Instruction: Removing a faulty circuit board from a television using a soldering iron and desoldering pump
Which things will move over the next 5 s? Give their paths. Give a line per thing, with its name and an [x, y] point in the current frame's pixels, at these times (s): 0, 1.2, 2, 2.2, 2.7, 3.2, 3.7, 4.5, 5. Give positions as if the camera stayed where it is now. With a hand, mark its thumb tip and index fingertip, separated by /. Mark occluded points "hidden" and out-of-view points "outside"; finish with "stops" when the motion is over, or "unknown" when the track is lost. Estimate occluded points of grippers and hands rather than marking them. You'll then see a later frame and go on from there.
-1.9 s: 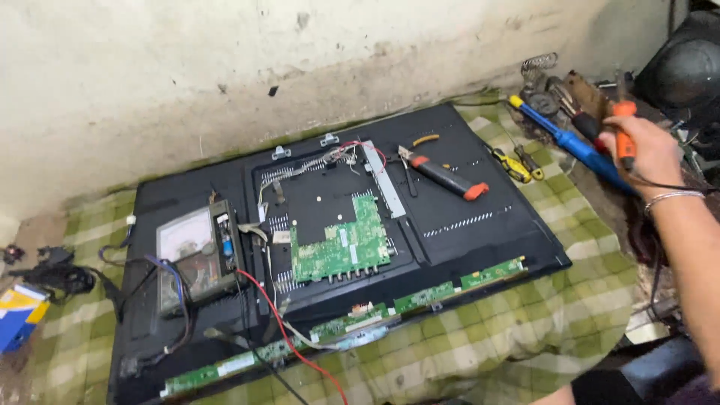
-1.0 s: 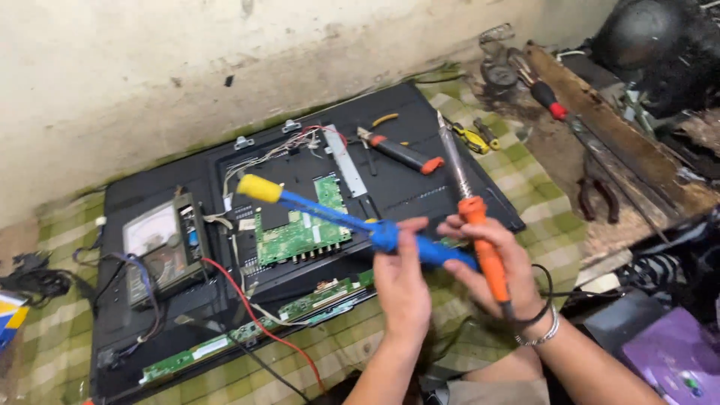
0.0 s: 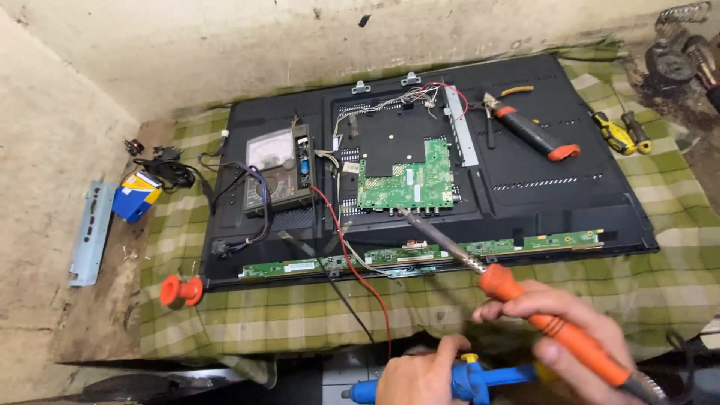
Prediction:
orange soldering iron: [509, 290] [483, 144] [469, 158] stops
blue and yellow desoldering pump: [467, 380] [276, 143] [268, 126] [268, 127] [271, 128] [276, 131] [278, 129] [278, 130] [275, 136]
left hand: [462, 390]/[459, 345] [250, 111]/[261, 108] [257, 132]/[272, 102] [255, 134]/[272, 103] [259, 133]/[275, 105] [260, 137]/[279, 108] [270, 132]/[287, 107] [269, 132]/[286, 110] [265, 133]/[284, 117]
right hand: [538, 353]/[510, 315] [499, 135]/[487, 136] [474, 150]/[470, 152] [470, 151]/[466, 153] [469, 153]/[466, 156] [471, 154]/[467, 156] [471, 154]/[472, 157] [473, 155]/[469, 158] [479, 151]/[476, 156]

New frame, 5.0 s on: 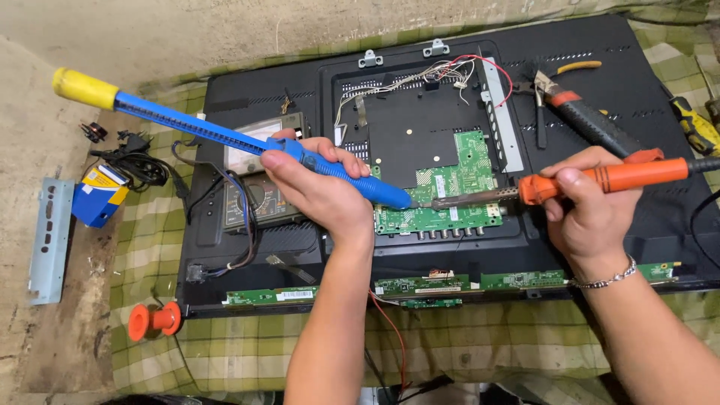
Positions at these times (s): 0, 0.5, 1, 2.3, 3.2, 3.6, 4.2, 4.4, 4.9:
orange soldering iron: [555, 186] [565, 180] [566, 178] [549, 213] [545, 220] stops
blue and yellow desoldering pump: [276, 151] [248, 148] [352, 141] [363, 151] stops
left hand: [260, 160]/[287, 126] [216, 161]/[262, 121] [372, 170]/[344, 146] [373, 192]/[353, 163] [371, 193]/[355, 169] stops
right hand: [570, 173]/[564, 179] [585, 173]/[571, 172] [590, 188]/[578, 161] [569, 229]/[561, 198] [561, 238]/[555, 209] [559, 239]/[556, 214] [557, 240]/[556, 220] [557, 241]/[556, 221] [560, 241]/[551, 212]

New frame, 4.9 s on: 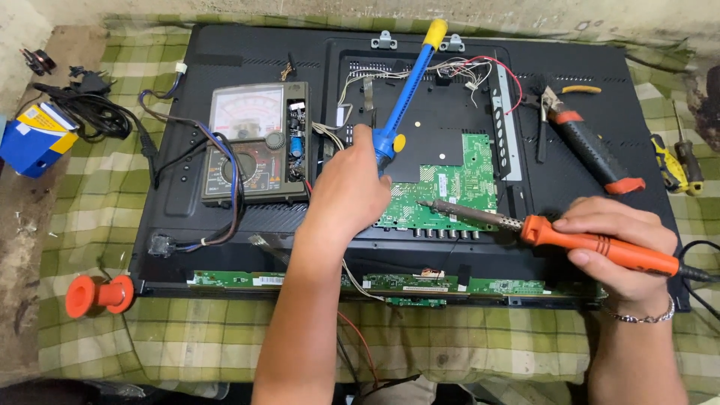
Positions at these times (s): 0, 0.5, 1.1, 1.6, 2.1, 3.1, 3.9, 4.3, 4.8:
orange soldering iron: [555, 235] [562, 233] [556, 237] [558, 231] [596, 215] [553, 200] [554, 205] [559, 204] [553, 205]
right hand: [570, 255]/[566, 226] [578, 258]/[574, 228] [571, 262]/[566, 234] [570, 256]/[568, 230] [661, 240]/[615, 210] [584, 207]/[567, 191] [577, 216]/[565, 198] [594, 209]/[574, 194] [582, 213]/[566, 197]

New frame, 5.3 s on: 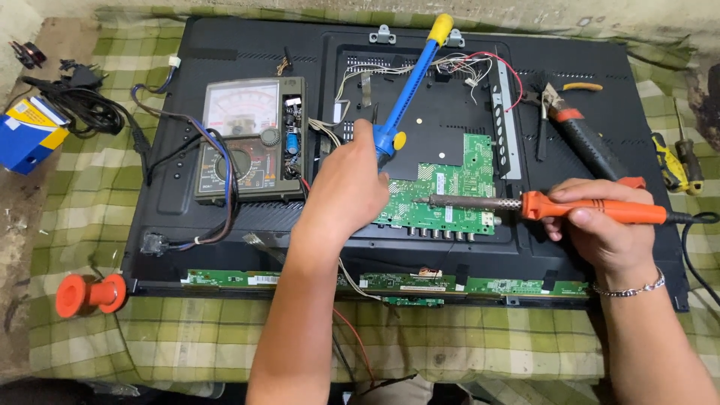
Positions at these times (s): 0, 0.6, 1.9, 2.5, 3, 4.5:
orange soldering iron: [550, 206] [555, 205] [556, 198] [712, 198] outside [529, 272]
blue and yellow desoldering pump: [386, 135] [386, 135] [382, 130] [443, 374] outside [303, 98]
left hand: [379, 176]/[369, 150] [381, 177]/[369, 151] [381, 170]/[366, 145] outside/[428, 360] [453, 397]/[451, 382] [286, 128]/[309, 61]
right hand: [575, 218]/[564, 198] [590, 213]/[573, 197] [596, 207]/[575, 190] outside outside [533, 289]/[529, 266]

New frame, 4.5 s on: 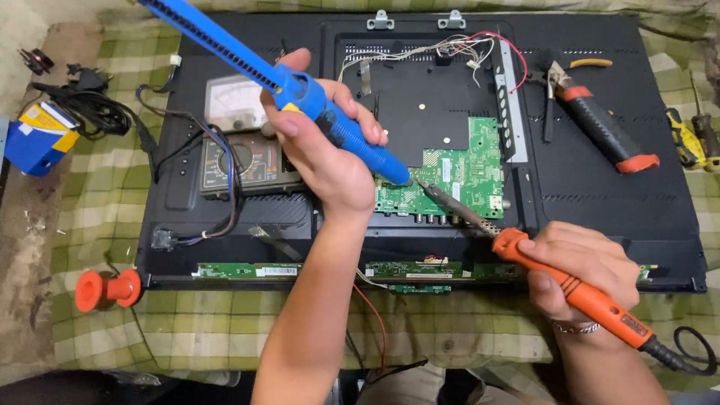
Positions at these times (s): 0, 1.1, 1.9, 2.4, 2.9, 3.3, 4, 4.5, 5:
orange soldering iron: [526, 254] [537, 257] [549, 256] [575, 194] [616, 171] [671, 129] [637, 131] [639, 131] [633, 131]
blue and yellow desoldering pump: [292, 93] [289, 96] [284, 97] [295, 89] [444, 97] [561, 73] [533, 77] stops
green main circuit board with black shield: [441, 149] [441, 149] [441, 149] [441, 149] [441, 149] [454, 153] [450, 161] [450, 197] [452, 221]
left hand: [276, 124]/[298, 55] [271, 129]/[300, 57] [280, 120]/[309, 72] [263, 117]/[329, 54] [441, 111]/[446, 71] [426, 119]/[398, 86] [410, 115]/[374, 74] [407, 142]/[390, 133] [428, 191]/[408, 172]
right hand: [530, 271]/[526, 248] [545, 270]/[537, 247] [570, 266]/[554, 247] [553, 248]/[571, 203] [556, 205]/[593, 182] [611, 158]/[644, 123] [583, 171]/[612, 128] [588, 171]/[616, 130] [580, 171]/[610, 129]

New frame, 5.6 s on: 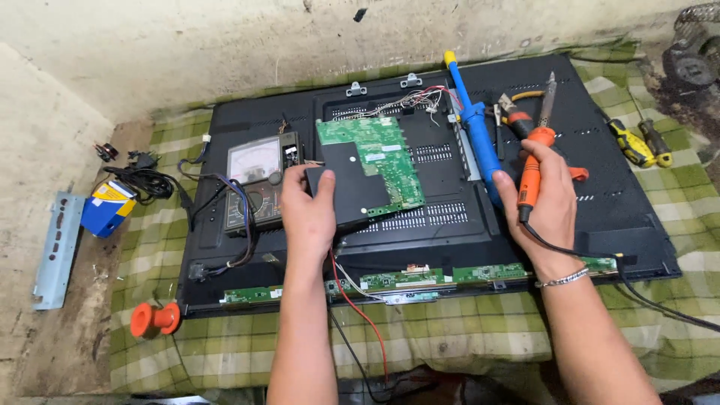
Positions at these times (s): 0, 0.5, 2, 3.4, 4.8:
orange soldering iron: [539, 143] [556, 157] [540, 184] [526, 194] [504, 211]
green main circuit board with black shield: [367, 171] [394, 186] [391, 165] stops
left hand: [332, 173]/[321, 167] [401, 200]/[355, 159] [397, 209]/[382, 169] [398, 209]/[382, 169] [400, 204]/[380, 164]
right hand: [498, 173]/[524, 143] [588, 186]/[575, 157] [565, 185]/[553, 173] [541, 200]/[536, 183] [506, 219]/[510, 209]

